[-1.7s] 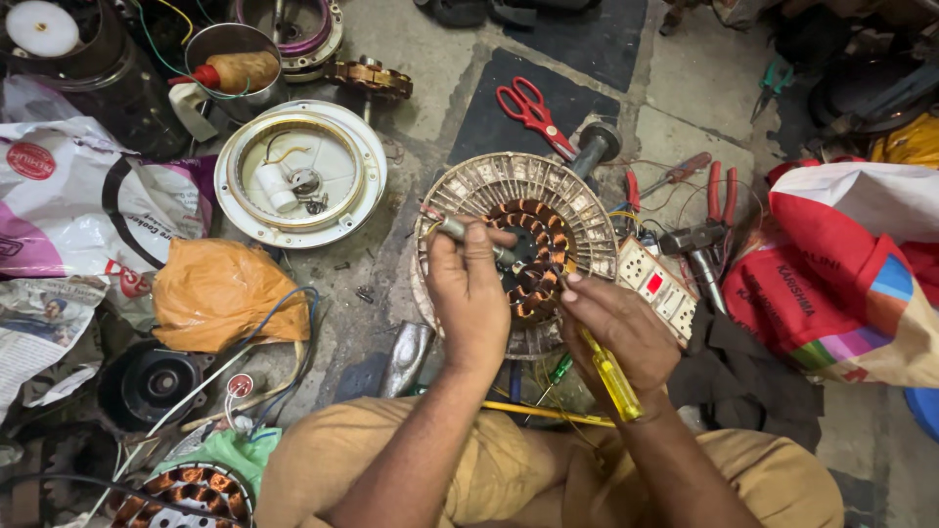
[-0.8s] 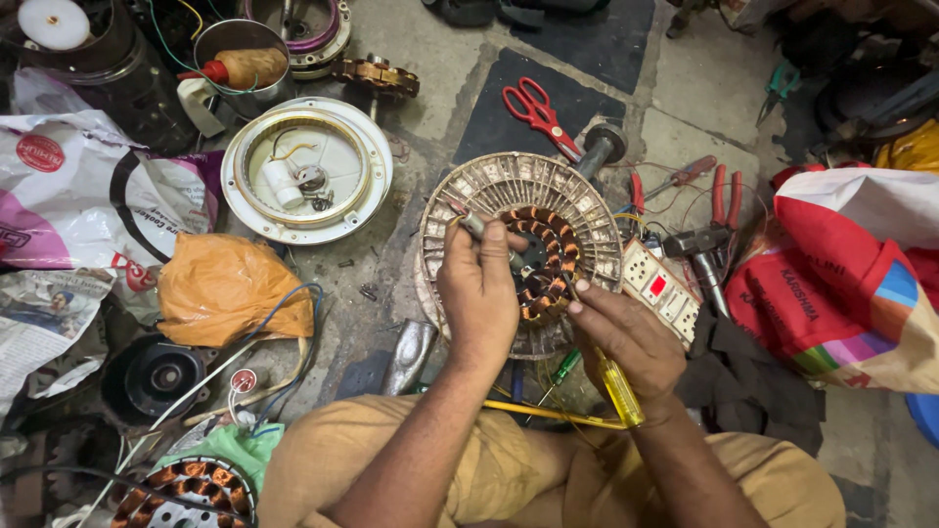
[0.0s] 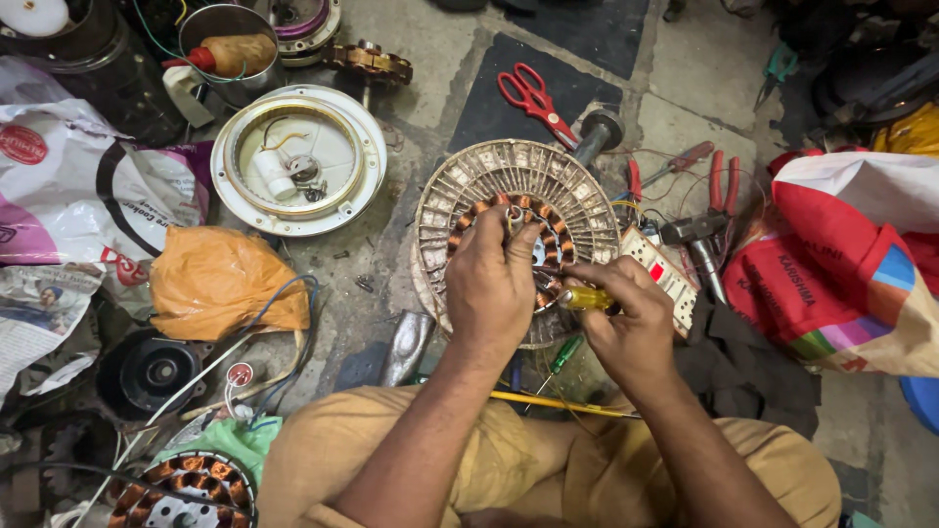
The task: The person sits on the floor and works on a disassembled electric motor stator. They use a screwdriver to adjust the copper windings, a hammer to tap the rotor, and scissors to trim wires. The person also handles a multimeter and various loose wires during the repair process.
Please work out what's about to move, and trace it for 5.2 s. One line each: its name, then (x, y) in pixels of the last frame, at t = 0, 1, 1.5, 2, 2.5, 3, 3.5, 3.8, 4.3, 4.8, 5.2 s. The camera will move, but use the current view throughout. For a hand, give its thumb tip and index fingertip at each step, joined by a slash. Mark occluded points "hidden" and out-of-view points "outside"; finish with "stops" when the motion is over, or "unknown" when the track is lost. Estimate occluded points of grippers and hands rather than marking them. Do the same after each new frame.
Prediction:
copper-wound motor stator with shaft: (512, 254) (527, 258) (548, 266) (556, 272) (554, 269) (555, 268) (561, 271) (567, 275) (583, 292) (589, 278) (598, 276)
yellow-handled screwdriver: (581, 298) (597, 263) (634, 275) (634, 286) (632, 290) (635, 292) (642, 301) (640, 307) (666, 315) (667, 286) (669, 284)
left hand: (532, 225)/(514, 213) (534, 228)/(518, 217) (504, 224)/(512, 226) (531, 242)/(533, 237) (551, 252)/(543, 241) (550, 254)/(545, 241) (543, 253)/(544, 239) (560, 257)/(559, 245) (533, 262)/(544, 258) (555, 260)/(542, 249) (593, 281)/(599, 267)
right hand: (585, 301)/(575, 267) (574, 279)/(573, 269) (607, 300)/(591, 277) (598, 308)/(593, 307) (600, 314)/(595, 302) (600, 317)/(597, 294) (598, 325)/(602, 295) (600, 324)/(602, 304) (610, 333)/(619, 308) (625, 302)/(630, 291) (626, 302)/(631, 291)

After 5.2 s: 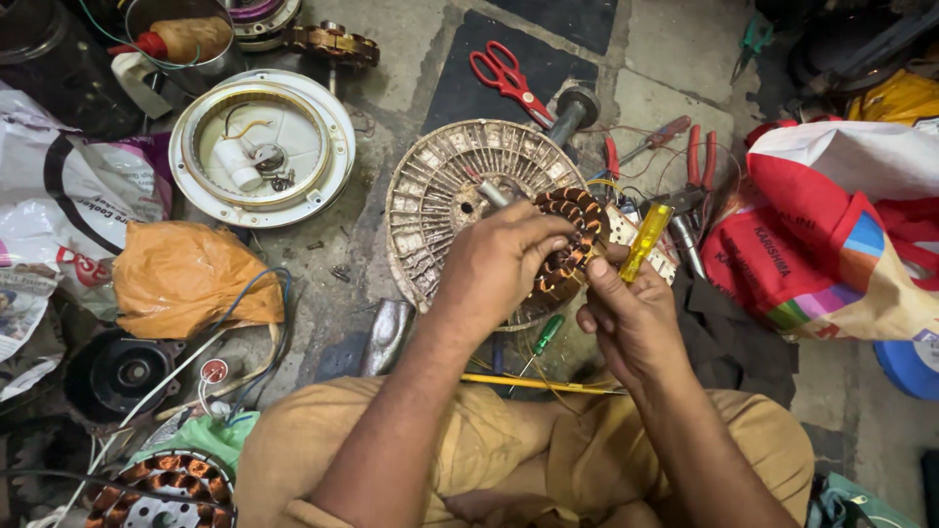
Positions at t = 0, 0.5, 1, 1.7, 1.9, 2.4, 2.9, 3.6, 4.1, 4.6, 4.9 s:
copper-wound motor stator with shaft: (568, 239) (557, 233) (563, 237) (553, 230) (550, 226) (556, 228) (555, 227) (552, 225) (524, 216) (493, 196) (489, 188)
yellow-handled screwdriver: (643, 243) (634, 239) (643, 246) (619, 232) (615, 229) (618, 230) (615, 230) (611, 230) (573, 223) (551, 195) (536, 203)
left hand: (562, 244)/(567, 228) (544, 253)/(541, 244) (570, 266)/(571, 244) (549, 251)/(539, 233) (545, 243)/(538, 227) (551, 250)/(549, 233) (546, 242)/(544, 232) (549, 253)/(546, 234) (505, 213)/(505, 203) (469, 204)/(465, 194) (459, 196)/(462, 191)
right hand: (599, 266)/(604, 255) (590, 263)/(585, 243) (600, 272)/(595, 250) (585, 263)/(585, 241) (582, 260)/(580, 237) (587, 258)/(584, 238) (584, 258)/(583, 239) (582, 258)/(576, 235) (543, 248)/(540, 225) (519, 228)/(518, 206) (502, 236)/(506, 211)

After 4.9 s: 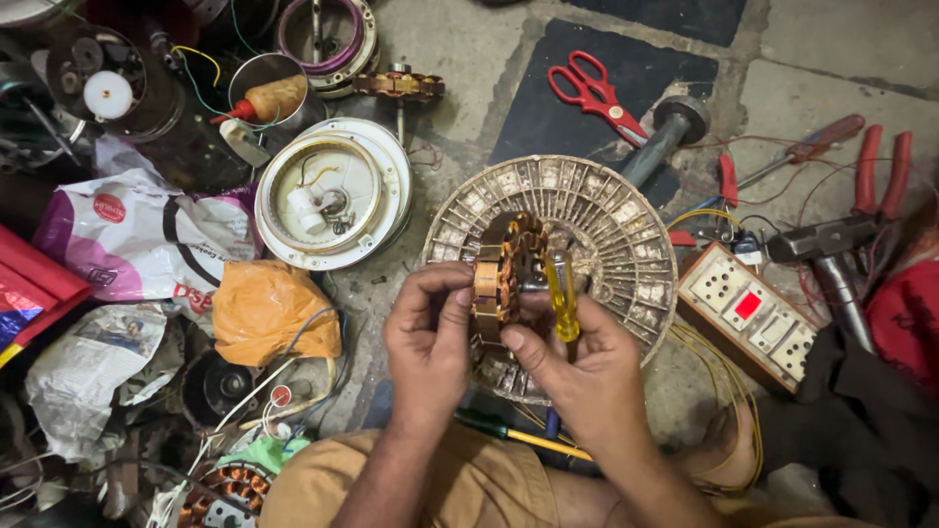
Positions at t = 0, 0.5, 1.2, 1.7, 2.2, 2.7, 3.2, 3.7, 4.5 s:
copper-wound motor stator with shaft: (502, 279) (508, 279) (515, 277) (537, 298) (545, 306) (538, 302) (546, 297) (558, 309) (562, 318)
yellow-handled screwdriver: (562, 296) (572, 294) (575, 295) (610, 296) (623, 285) (610, 285) (620, 279) (641, 284) (653, 298)
left hand: (464, 289)/(466, 284) (472, 291)/(473, 284) (480, 311)/(481, 283) (530, 352)/(513, 313) (532, 355)/(515, 311) (526, 350)/(513, 307) (544, 352)/(505, 284) (533, 333)/(527, 323) (539, 339)/(532, 333)
right hand: (514, 337)/(525, 304) (523, 336)/(534, 302) (526, 334)/(537, 300) (566, 325)/(565, 319) (588, 317)/(580, 318) (569, 320)/(565, 317) (581, 321)/(578, 316) (604, 322)/(600, 318) (618, 336)/(611, 329)

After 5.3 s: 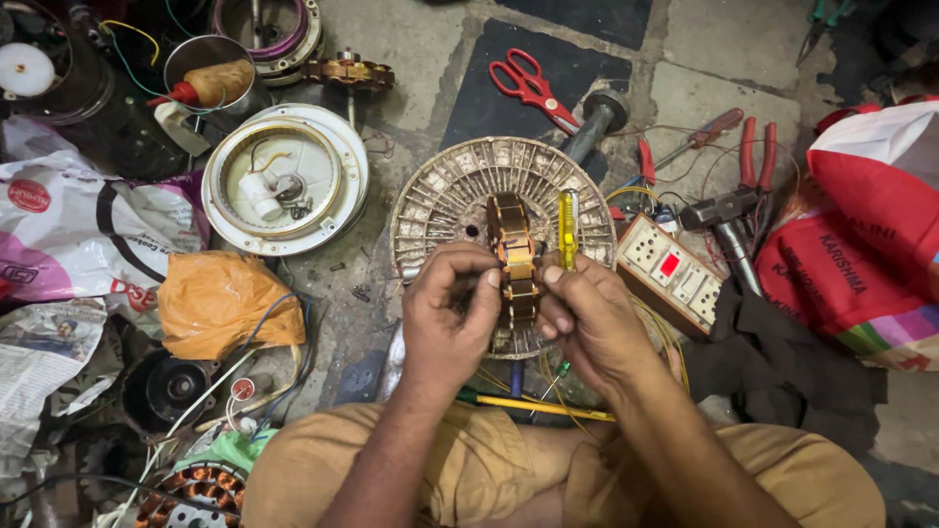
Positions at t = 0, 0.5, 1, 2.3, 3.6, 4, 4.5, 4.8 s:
copper-wound motor stator with shaft: (514, 258) (513, 260) (526, 274) (526, 271) (523, 272) (523, 274) (521, 273) (530, 262)
yellow-handled screwdriver: (568, 233) (580, 242) (589, 242) (590, 250) hidden hidden hidden hidden
left hand: (492, 273)/(488, 267) (492, 277)/(488, 271) (503, 292)/(502, 284) (505, 285)/(505, 279) (500, 288)/(498, 284) (500, 289)/(495, 280) (498, 292)/(497, 284) (503, 283)/(502, 275)
right hand: (552, 273)/(546, 269) (554, 278)/(544, 272) (557, 287)/(559, 288) (558, 282)/(558, 279) (556, 296)/(554, 286) (556, 286)/(552, 286) (707, 191)/(699, 179) (666, 118)/(663, 103)

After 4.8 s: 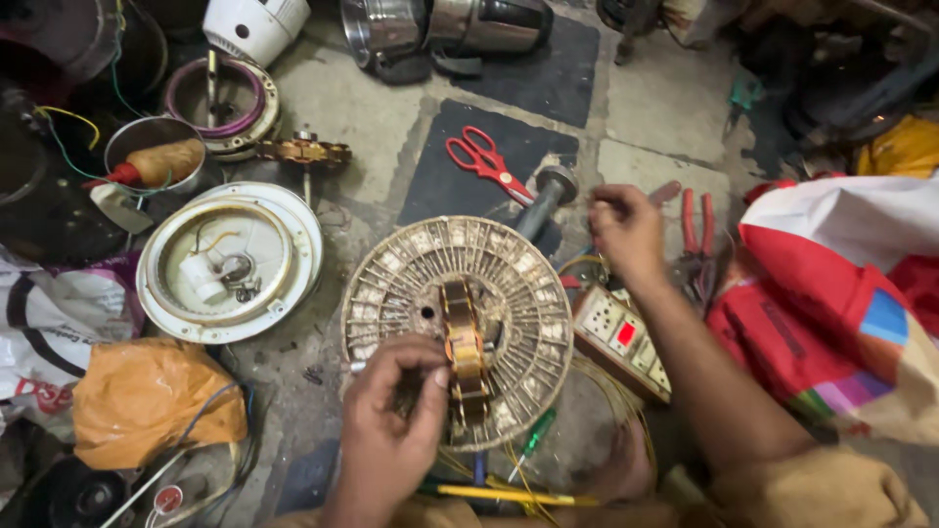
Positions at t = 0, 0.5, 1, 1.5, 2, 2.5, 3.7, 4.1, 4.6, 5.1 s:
copper-wound motor stator with shaft: (464, 352) (465, 347) (457, 364) (466, 384) (459, 382) stops
red-handled scissors: (490, 166) (484, 158) (653, 205) outside outside outside outside outside outside outside
right hand: (595, 199)/(591, 187) (497, 190)/(498, 171) (685, 270)/(679, 248) outside outside outside outside outside outside outside

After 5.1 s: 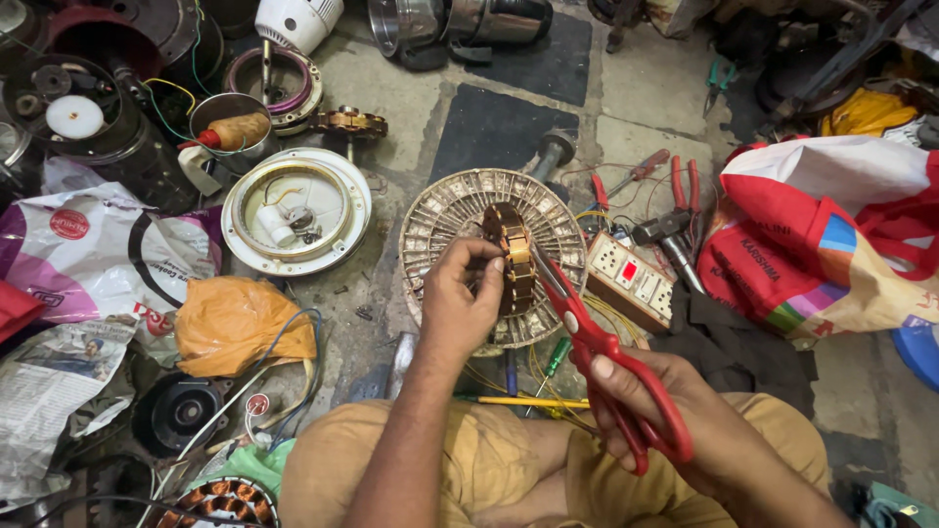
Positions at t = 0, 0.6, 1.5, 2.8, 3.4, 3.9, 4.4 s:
copper-wound motor stator with shaft: (511, 258) (510, 257) (506, 259) (510, 256) (525, 255) stops
red-handled scissors: (599, 352) (599, 355) (599, 452) (574, 457) stops
left hand: (498, 262)/(495, 255) (499, 262)/(495, 255) (487, 256)/(485, 250) (492, 259)/(488, 253) (516, 262)/(513, 254) (535, 259)/(531, 248) (537, 263)/(534, 250)
right hand: (601, 361)/(597, 405) (590, 374)/(593, 402) (607, 431)/(597, 418) (561, 266)/(563, 251) (545, 286)/(557, 227) (547, 261)/(548, 231) (547, 256)/(550, 239)

